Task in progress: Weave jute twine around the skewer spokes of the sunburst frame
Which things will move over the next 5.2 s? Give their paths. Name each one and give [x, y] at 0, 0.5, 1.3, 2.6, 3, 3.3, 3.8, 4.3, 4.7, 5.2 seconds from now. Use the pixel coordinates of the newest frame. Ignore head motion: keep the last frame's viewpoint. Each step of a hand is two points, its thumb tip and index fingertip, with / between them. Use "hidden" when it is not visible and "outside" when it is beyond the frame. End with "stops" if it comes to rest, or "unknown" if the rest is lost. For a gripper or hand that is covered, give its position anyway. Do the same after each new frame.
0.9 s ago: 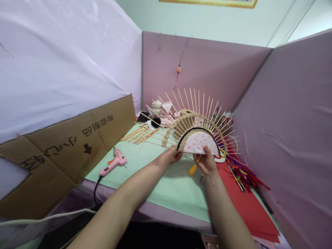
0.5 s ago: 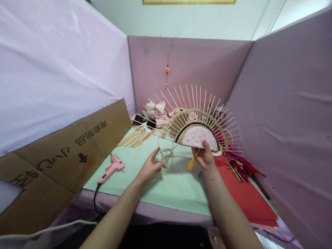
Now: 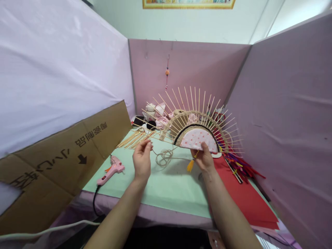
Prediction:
sunburst skewer frame with pink dotted center: [196, 126] [195, 127] [190, 130] [178, 142] [177, 132] [174, 129] [168, 122] [166, 107] [164, 140] [170, 158]
loose length of jute twine: [164, 158] [165, 158] [164, 157] [160, 162] [157, 159] [157, 160] [158, 161] [159, 160] [181, 115] [171, 112]
left hand: [149, 143]/[146, 141] [157, 140]/[146, 137] [154, 139]/[146, 138] [147, 141]/[144, 141] [146, 124]/[139, 119] [138, 119]/[134, 114] [126, 108]/[123, 104] [131, 71]/[131, 64] [154, 86]/[158, 79] [167, 110]/[169, 106]
right hand: [201, 140]/[201, 138] [199, 141]/[201, 138] [193, 146]/[194, 144] [182, 164]/[184, 163] [182, 157]/[181, 155] [173, 166]/[172, 159] [202, 176]/[199, 173] [222, 180]/[218, 178] [196, 121]/[194, 119] [176, 115]/[173, 114]

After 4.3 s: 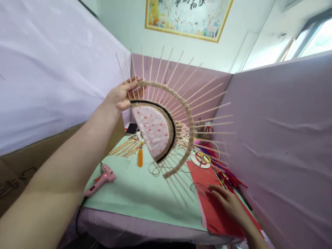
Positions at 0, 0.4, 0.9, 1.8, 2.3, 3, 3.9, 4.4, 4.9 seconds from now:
sunburst skewer frame with pink dotted center: [165, 118] [161, 148] [166, 167] [165, 166] [165, 167] [164, 168] stops
loose length of jute twine: [155, 168] [178, 126] [169, 123] [173, 127] [183, 124] [185, 118] [176, 138] [179, 136] [186, 127]
left hand: [136, 83]/[137, 78] [155, 99]/[160, 93] [165, 121]/[167, 117] [165, 117]/[166, 121] [166, 123]/[166, 122] [166, 123]/[166, 123] [158, 120]/[168, 123] stops
right hand: [212, 190]/[208, 188] [191, 133]/[188, 131] [174, 126]/[170, 125] [180, 130]/[177, 131] [194, 125]/[193, 126] [197, 115]/[196, 115] [180, 152]/[181, 154] [192, 144]/[192, 145] [201, 121]/[201, 123]

